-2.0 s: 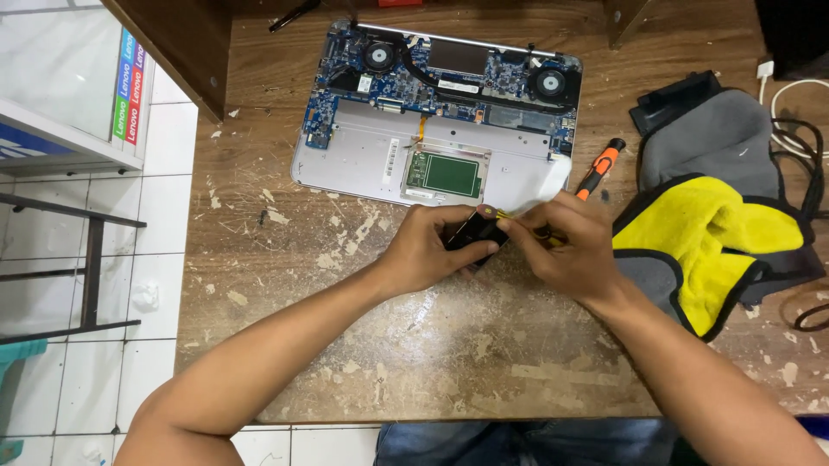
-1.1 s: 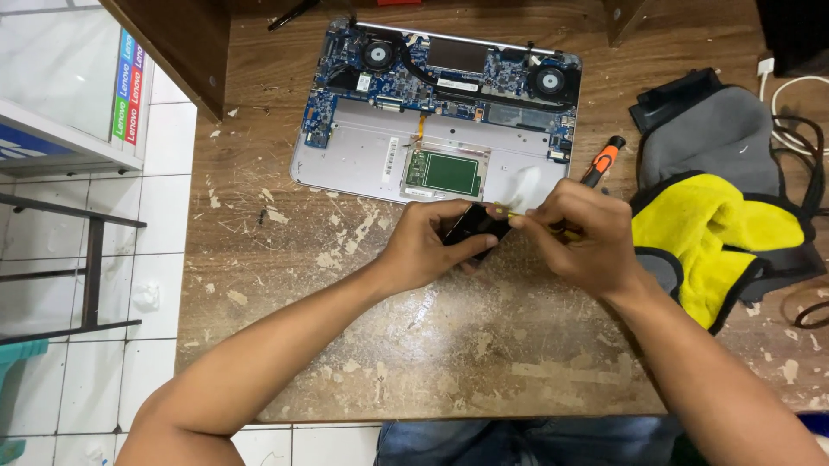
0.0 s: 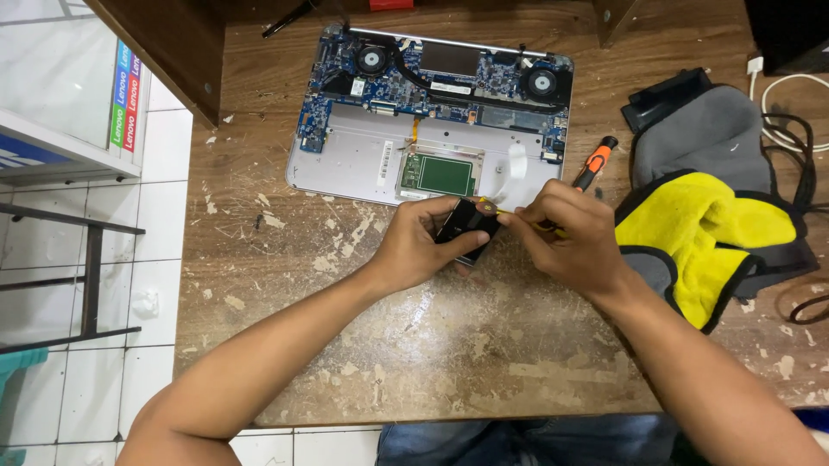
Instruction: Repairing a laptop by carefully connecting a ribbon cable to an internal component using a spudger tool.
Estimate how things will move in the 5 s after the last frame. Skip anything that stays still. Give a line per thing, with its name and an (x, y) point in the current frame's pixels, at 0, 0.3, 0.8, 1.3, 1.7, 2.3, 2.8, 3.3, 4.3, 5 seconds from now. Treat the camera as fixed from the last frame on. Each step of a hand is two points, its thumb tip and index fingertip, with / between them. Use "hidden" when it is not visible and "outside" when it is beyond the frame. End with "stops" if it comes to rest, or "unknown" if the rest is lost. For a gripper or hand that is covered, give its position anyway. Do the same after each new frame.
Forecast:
left hand: (487, 244)/(489, 210) (487, 241)/(490, 197) (485, 235)/(488, 191) (479, 227)/(478, 189) (481, 229)/(479, 191) (480, 236)/(481, 198) (484, 240)/(486, 203) (485, 241)/(486, 204) (493, 254)/(496, 222) (489, 245)/(492, 214)

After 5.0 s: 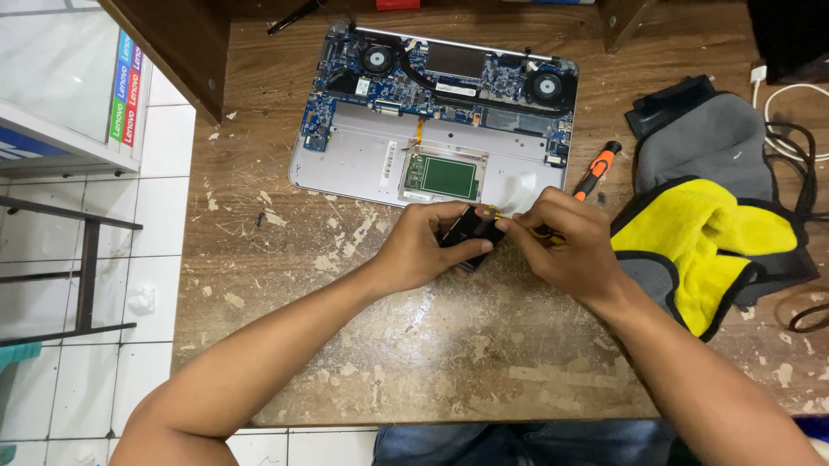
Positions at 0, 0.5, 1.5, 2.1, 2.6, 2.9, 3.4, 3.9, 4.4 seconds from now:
black rectangular module with white ribbon cable: (473, 236) (474, 240) (457, 216) (458, 216) (464, 227) (466, 236) (468, 238) (467, 239) (465, 229)
yellow spudger with oval metal tip: (518, 224) (518, 227) (519, 221) (517, 228) (522, 220) (520, 226) (526, 210) stops
left hand: (491, 247)/(495, 215) (492, 251)/(497, 221) (473, 213)/(464, 189) (481, 225)/(465, 191) (486, 238)/(475, 215) (490, 251)/(476, 227) (492, 250)/(476, 225) (489, 253)/(477, 225) (489, 238)/(476, 212)
right hand: (501, 213)/(518, 227) (495, 219)/(514, 229) (504, 212)/(522, 223) (500, 219)/(511, 229) (513, 215)/(521, 221) (510, 218)/(518, 222) (519, 202)/(526, 211) stops

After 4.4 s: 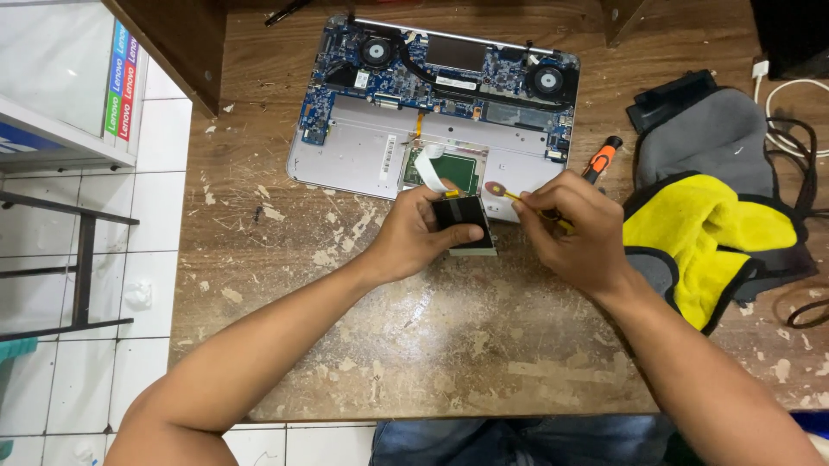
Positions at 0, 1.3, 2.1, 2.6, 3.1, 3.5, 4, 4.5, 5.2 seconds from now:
yellow spudger with oval metal tip: (526, 205) (513, 224) (515, 223) (518, 221) (518, 224) (516, 225) (519, 216) stops
left hand: (488, 233)/(475, 207) (485, 232)/(474, 208) (480, 229)/(468, 205) (487, 250)/(482, 219) (481, 223)/(469, 200) (482, 221)/(467, 200) (482, 222)/(467, 200) (491, 257)/(485, 222) (492, 253)/(480, 223)
right hand: (519, 197)/(524, 205) (497, 217)/(510, 225) (500, 216)/(510, 224) (503, 217)/(513, 224) (504, 219)/(514, 226) (502, 218)/(511, 223) (507, 208)/(515, 216) stops

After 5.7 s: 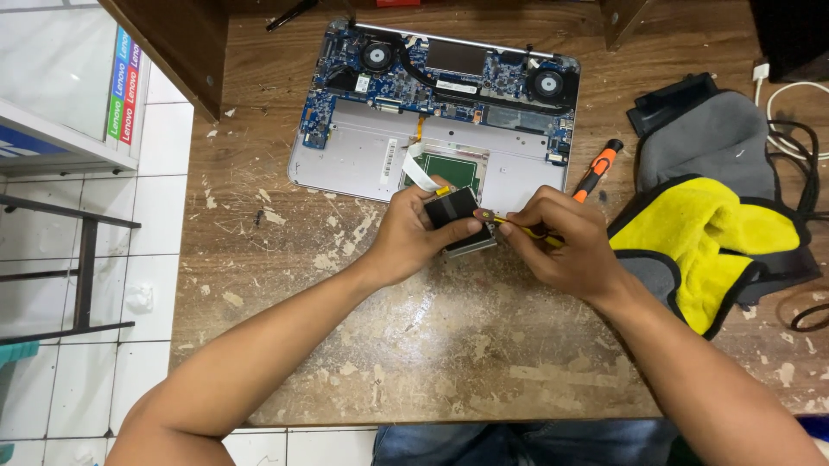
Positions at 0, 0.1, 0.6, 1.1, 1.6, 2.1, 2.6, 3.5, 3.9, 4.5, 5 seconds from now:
black rectangular module with white ribbon cable: (460, 220) (458, 219) (459, 219) (466, 233) (466, 237) (460, 224) (457, 220) (463, 227) (457, 218) (469, 243) (457, 215)
yellow spudger with oval metal tip: (516, 227) (515, 227) (515, 228) (517, 225) (525, 213) (515, 226) (515, 228) (530, 214) (518, 225) (521, 216) (517, 226)
left hand: (489, 230)/(472, 206) (485, 227)/(469, 204) (484, 225)/(469, 201) (487, 250)/(478, 217) (489, 256)/(484, 224) (488, 234)/(479, 205) (480, 226)/(472, 197) (477, 242)/(470, 220) (487, 225)/(473, 207) (494, 262)/(491, 225) (481, 225)/(470, 201)
right hand: (503, 218)/(511, 224) (504, 217)/(510, 225) (502, 221)/(510, 227) (503, 220)/(512, 224) (514, 205)/(521, 212) (502, 220)/(508, 228) (502, 220)/(509, 227) (518, 205)/(529, 214) (500, 216)/(510, 221) (509, 209)/(515, 214) (501, 220)/(510, 223)

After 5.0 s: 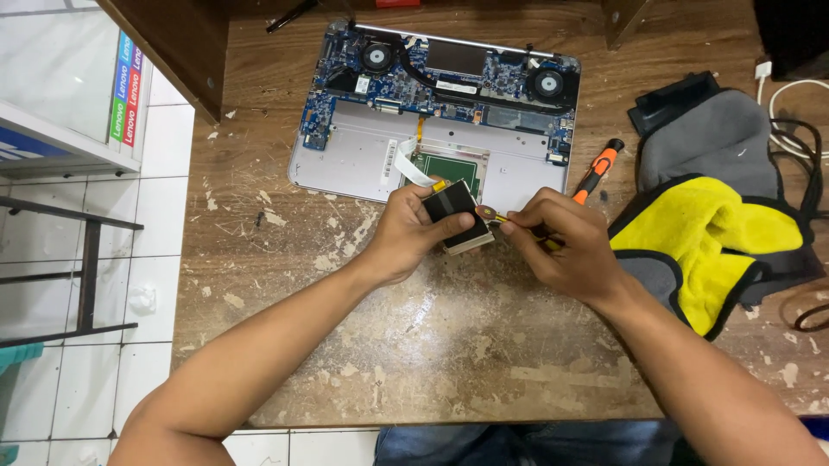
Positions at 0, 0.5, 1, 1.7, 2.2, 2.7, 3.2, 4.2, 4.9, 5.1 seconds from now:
black rectangular module with white ribbon cable: (457, 216) (469, 246) (462, 234) (468, 236) (472, 251) (471, 243) (467, 239) (461, 228) (464, 232) (466, 233)
yellow spudger with oval metal tip: (517, 227) (518, 228) (529, 210) (523, 223) (515, 234) (516, 228) (518, 225) (533, 217) stops
left hand: (481, 226)/(470, 201) (492, 267)/(487, 236) (495, 246)/(485, 203) (490, 248)/(489, 228) (493, 270)/(494, 255) (493, 257)/(493, 239) (491, 243)/(489, 231) (479, 235)/(477, 224) (484, 237)/(479, 229) (482, 244)/(480, 231)
right hand: (501, 220)/(510, 223) (503, 221)/(510, 226) (522, 202)/(522, 201) (504, 214)/(513, 220) (498, 229)/(508, 234) (500, 225)/(513, 230) (504, 221)/(518, 228) (521, 207)/(534, 217) stops

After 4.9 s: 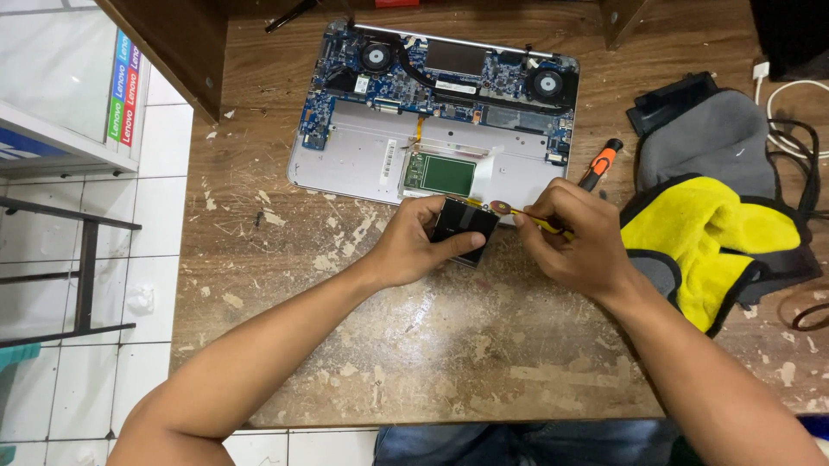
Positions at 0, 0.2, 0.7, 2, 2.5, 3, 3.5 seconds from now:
yellow spudger with oval metal tip: (532, 220) (537, 219) (529, 225) (531, 227) (538, 217) (534, 223) (518, 230)
left hand: (484, 237)/(480, 228) (482, 243)/(480, 230) (487, 248)/(486, 234) (486, 249)/(491, 227) (489, 255)/(491, 235) (487, 247)/(486, 225) (477, 231)/(480, 200)
right hand: (519, 211)/(531, 219) (523, 211)/(535, 217) (513, 216)/(524, 223) (518, 221)/(509, 219) (531, 214)/(521, 210) (519, 220)/(514, 221) (506, 233)/(513, 235)

